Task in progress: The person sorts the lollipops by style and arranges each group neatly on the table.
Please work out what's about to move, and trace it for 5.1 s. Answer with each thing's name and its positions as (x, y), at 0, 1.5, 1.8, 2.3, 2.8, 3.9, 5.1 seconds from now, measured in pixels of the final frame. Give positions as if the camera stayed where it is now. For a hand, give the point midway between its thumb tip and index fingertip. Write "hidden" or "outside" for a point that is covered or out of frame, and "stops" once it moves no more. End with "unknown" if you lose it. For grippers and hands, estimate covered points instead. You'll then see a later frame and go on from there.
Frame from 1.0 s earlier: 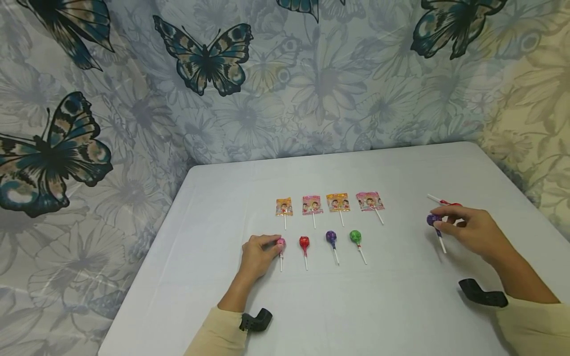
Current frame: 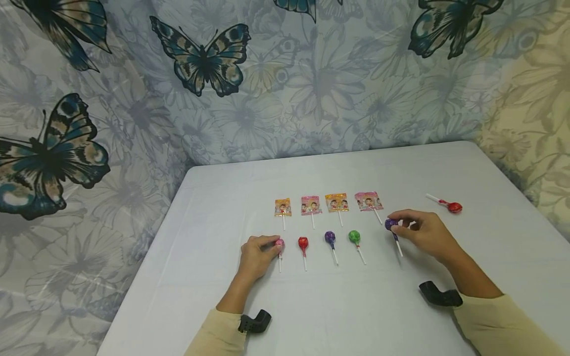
purple round lollipop: (392, 228) (375, 238) stops
right hand: (400, 225) (384, 235) (384, 235) (385, 234) (385, 232) (443, 206) (467, 202)

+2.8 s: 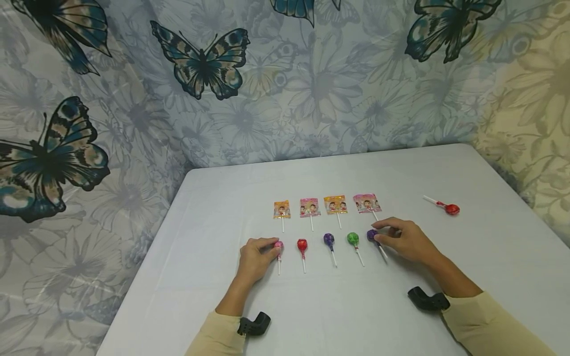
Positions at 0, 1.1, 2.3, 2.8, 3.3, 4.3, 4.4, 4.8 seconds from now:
red round lollipop: (449, 209) (449, 209) (449, 209) (449, 208) (452, 207) (464, 198) (464, 197) (461, 204)
right hand: (383, 233) (440, 207) (463, 203) (461, 208) (463, 206) (474, 198) stops

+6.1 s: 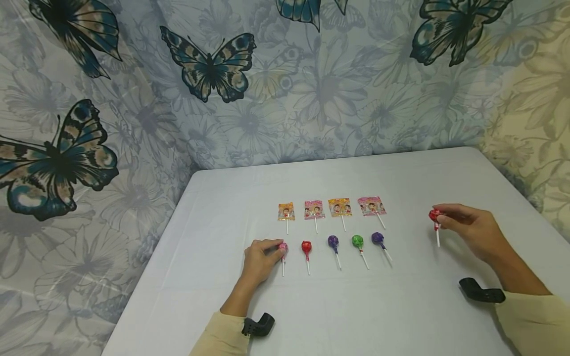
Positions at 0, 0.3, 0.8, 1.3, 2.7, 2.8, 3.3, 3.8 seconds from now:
red round lollipop: (436, 219) (424, 224) (409, 231) (400, 236) (392, 241) stops
right hand: (447, 215) (434, 221) (417, 228) (407, 233) (403, 236) (403, 236) (401, 238) (399, 237)

